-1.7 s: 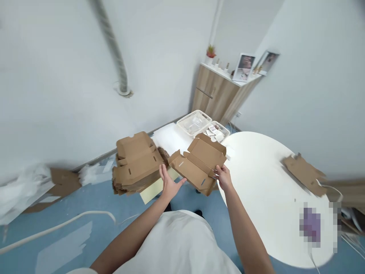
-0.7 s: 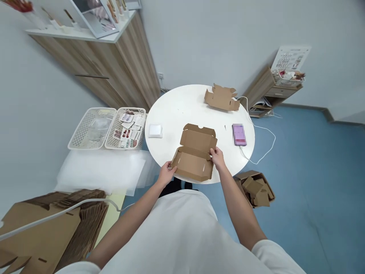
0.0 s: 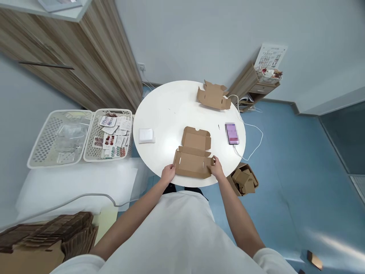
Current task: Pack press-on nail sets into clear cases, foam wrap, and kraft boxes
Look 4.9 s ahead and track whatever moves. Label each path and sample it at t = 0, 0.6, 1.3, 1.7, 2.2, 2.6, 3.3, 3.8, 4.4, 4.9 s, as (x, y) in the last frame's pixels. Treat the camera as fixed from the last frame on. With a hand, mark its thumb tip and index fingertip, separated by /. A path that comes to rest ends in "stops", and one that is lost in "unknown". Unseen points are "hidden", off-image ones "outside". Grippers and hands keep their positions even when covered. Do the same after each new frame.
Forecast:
left hand: (175, 165)/(176, 169) (177, 176)/(185, 168) (186, 172)/(191, 166) (189, 166)/(193, 151) (187, 170)/(192, 152) (174, 171)/(166, 154) (171, 162)/(173, 159) (179, 163)/(176, 160) (179, 163)/(176, 162) (178, 166)/(175, 164)
right hand: (208, 165)/(214, 156) (211, 157)/(213, 147) (208, 146)/(209, 144) (209, 150)/(208, 148) (194, 170)/(196, 151) (192, 171)/(194, 152) (191, 173)/(192, 152) (190, 174)/(190, 153) stops

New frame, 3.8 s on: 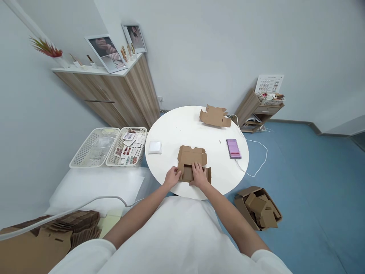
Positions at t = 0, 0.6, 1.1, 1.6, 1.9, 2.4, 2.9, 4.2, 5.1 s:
kraft cardboard box: (191, 164) (190, 165) (190, 166) (190, 165) (190, 164) (194, 164) (198, 162) (203, 158) (204, 157)
left hand: (180, 172)/(178, 170) (181, 173)/(179, 173) (179, 176)/(178, 174) (183, 185)/(179, 164) (182, 184)/(181, 163) (186, 182)/(184, 161) (194, 181)/(189, 161) (196, 172)/(188, 160) (164, 161)/(156, 155)
right hand: (191, 186)/(192, 164) (190, 188)/(192, 164) (189, 187)/(192, 164) (189, 187)/(192, 164) (192, 181)/(197, 163) (211, 177)/(210, 169) (210, 171)/(211, 167) (215, 170)/(215, 168) (182, 162)/(183, 159)

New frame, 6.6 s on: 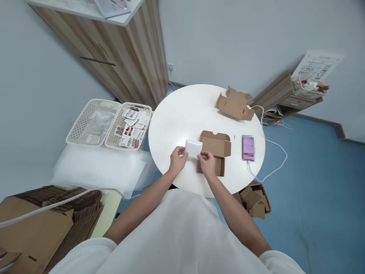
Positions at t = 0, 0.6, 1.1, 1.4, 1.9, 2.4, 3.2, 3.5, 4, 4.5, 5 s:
kraft cardboard box: (214, 154) (214, 154) (214, 154) (213, 155) (208, 158) (204, 167) (202, 169) (203, 169) (204, 166) (206, 166) (209, 169)
white foam-wrapped packet: (193, 149) (203, 160) (200, 162) (200, 162) (200, 162) (200, 162) hidden hidden hidden hidden hidden
left hand: (188, 153)/(185, 150) (204, 170)/(205, 167) (200, 155)/(196, 152) (204, 148)/(203, 147) (193, 162)/(198, 151) (187, 168)/(194, 165) (194, 169)/(192, 161) (191, 170)/(189, 162) (194, 177)/(194, 165) (196, 161)/(195, 158) (197, 170)/(198, 161)
right hand: (199, 155)/(201, 154) (216, 169)/(215, 168) (233, 159)/(233, 156) (230, 149)/(224, 151) (221, 167)/(219, 159) (222, 179)/(219, 163) (215, 176)/(218, 174) (214, 178)/(217, 175) (216, 180)/(217, 170) (223, 159)/(225, 169) (225, 169)/(220, 163)

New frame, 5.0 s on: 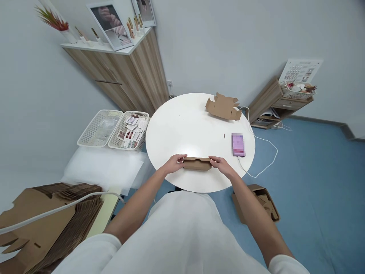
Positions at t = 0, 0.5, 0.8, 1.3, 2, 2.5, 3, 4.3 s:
kraft cardboard box: (197, 164) (195, 164) (195, 156) (193, 163) (195, 164) (219, 166) (304, 216) hidden
left hand: (185, 164)/(187, 157) (185, 162)/(186, 161) (183, 163)/(184, 156) (184, 168)/(183, 160) (186, 167)/(185, 159) (209, 169)/(207, 159) (290, 211)/(288, 197) (156, 170)/(156, 167)
right hand: (210, 161)/(207, 158) (209, 165)/(208, 160) (207, 165)/(207, 158) (204, 170)/(207, 163) (205, 172)/(208, 168) (226, 178)/(231, 174) (301, 231)/(309, 236) (177, 170)/(177, 168)

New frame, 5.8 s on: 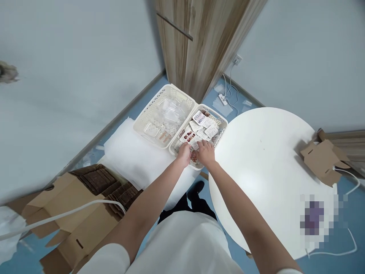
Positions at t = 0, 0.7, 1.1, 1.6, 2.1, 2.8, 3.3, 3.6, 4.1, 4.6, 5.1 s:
card of pink press-on nails: (194, 157) (195, 156) (200, 157) (248, 207) (280, 243) (271, 231) (235, 190) (222, 179) (224, 177) (225, 163) (225, 163)
left hand: (192, 147)/(191, 143) (191, 148)/(189, 142) (195, 159)/(193, 152) (248, 217)/(241, 202) (279, 261)/(285, 238) (268, 241)/(276, 225) (230, 198)/(234, 185) (219, 187)/(221, 174) (220, 189)/(217, 170) (220, 174)/(216, 155) (219, 173)/(215, 155)
right hand: (197, 151)/(197, 143) (203, 147)/(199, 145) (209, 155)/(206, 154) (260, 225)/(261, 203) (287, 265)/(292, 241) (278, 248)/(284, 229) (242, 203)/(246, 187) (227, 189)/(229, 174) (227, 190)/(232, 179) (224, 179)/(231, 168) (223, 180)/(229, 170)

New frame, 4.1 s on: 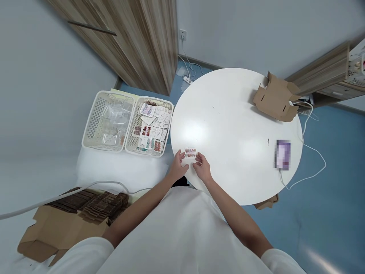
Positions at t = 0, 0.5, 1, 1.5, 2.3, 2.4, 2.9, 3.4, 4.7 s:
card of pink press-on nails: (190, 153) (186, 141) stops
left hand: (187, 165)/(181, 150) (182, 153)/(175, 137) (181, 152)/(175, 138) (181, 153)/(177, 139) (173, 178)/(172, 174) (168, 184)/(167, 179) (134, 204)/(129, 196) (114, 176)/(110, 169) (101, 136)/(98, 132)
right hand: (195, 164)/(198, 152) (188, 155)/(193, 143) (187, 157)/(193, 145) (186, 159)/(193, 145) (199, 174)/(196, 167) (197, 176)/(195, 169) (156, 182)/(155, 171) (134, 155)/(132, 146) (110, 141)/(105, 131)

